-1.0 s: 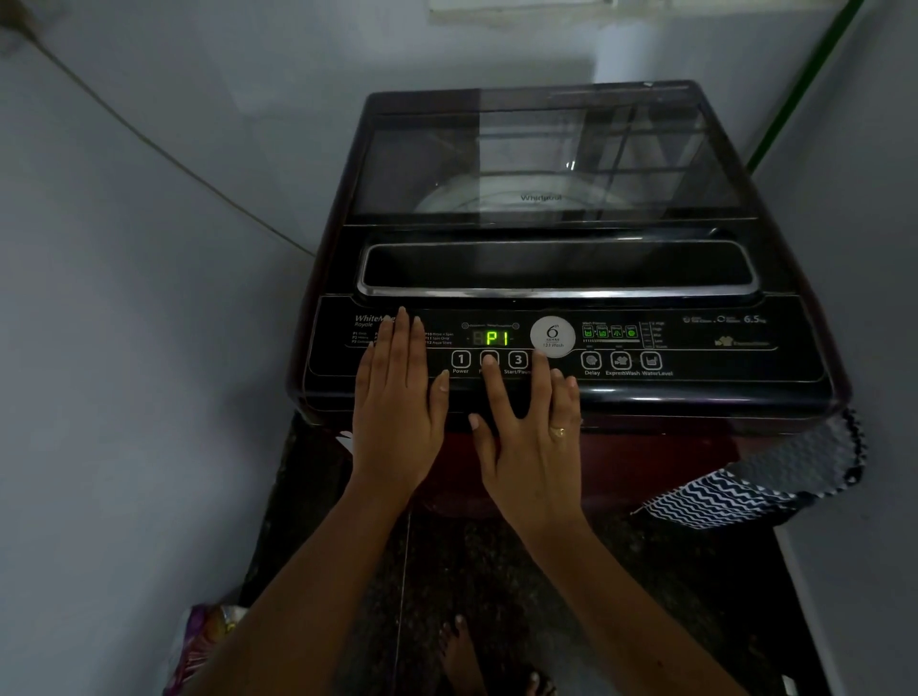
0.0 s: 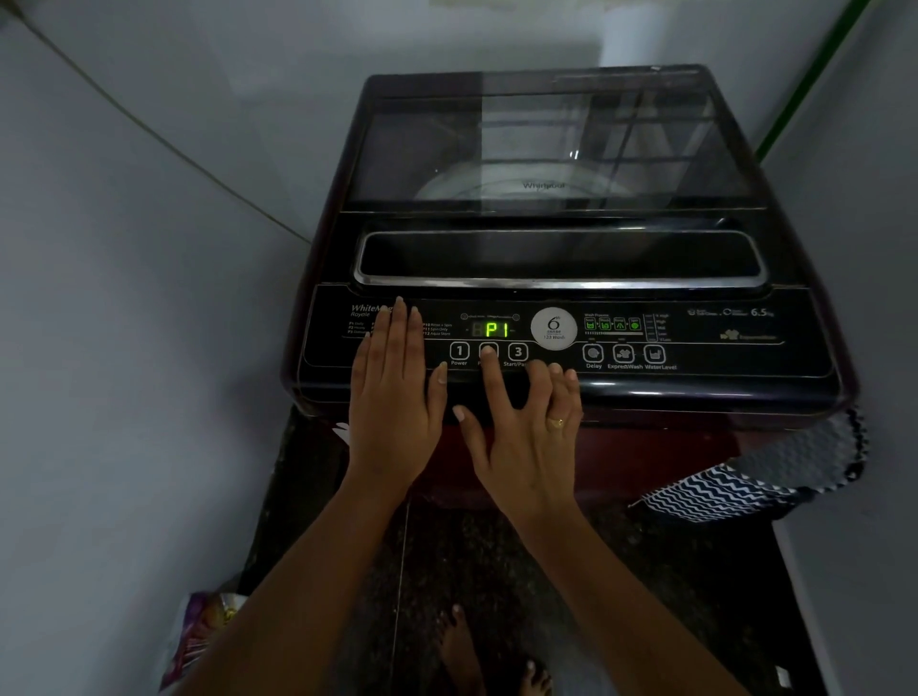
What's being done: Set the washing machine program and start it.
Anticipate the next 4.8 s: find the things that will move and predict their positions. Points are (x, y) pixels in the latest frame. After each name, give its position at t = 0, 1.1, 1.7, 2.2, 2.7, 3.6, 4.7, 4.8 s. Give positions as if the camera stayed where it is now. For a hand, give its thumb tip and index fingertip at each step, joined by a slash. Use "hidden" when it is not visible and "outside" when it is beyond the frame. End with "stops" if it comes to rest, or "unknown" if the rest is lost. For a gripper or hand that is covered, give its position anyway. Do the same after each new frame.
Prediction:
right hand: (469, 399)/(500, 349) (491, 400)/(514, 346) (499, 401)/(535, 348) stops

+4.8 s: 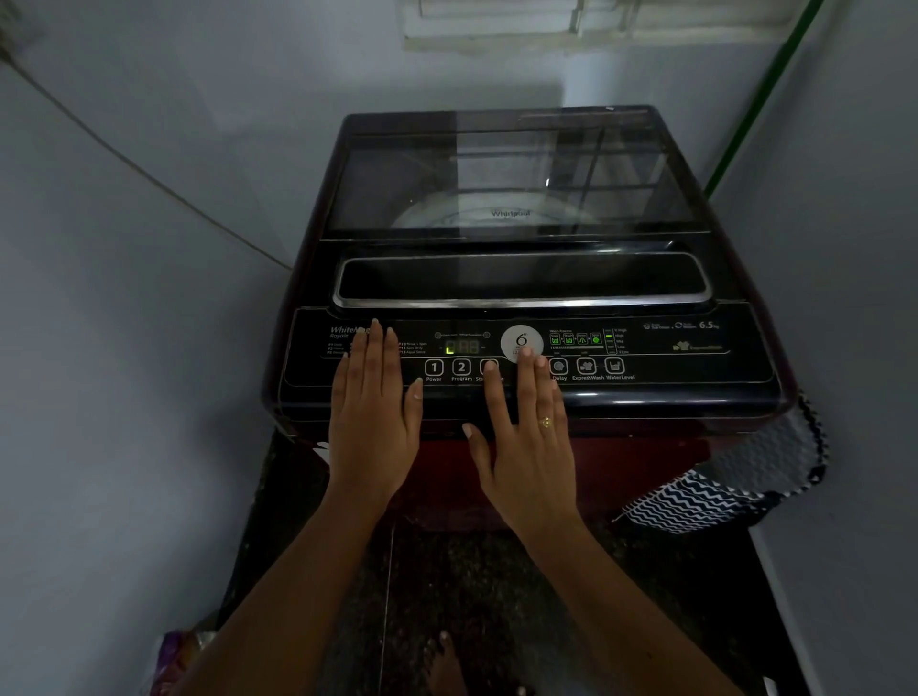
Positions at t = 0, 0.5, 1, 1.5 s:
right hand: (473, 417)/(501, 360) (473, 417)/(502, 359) (473, 416)/(502, 360) (476, 384)/(506, 332)

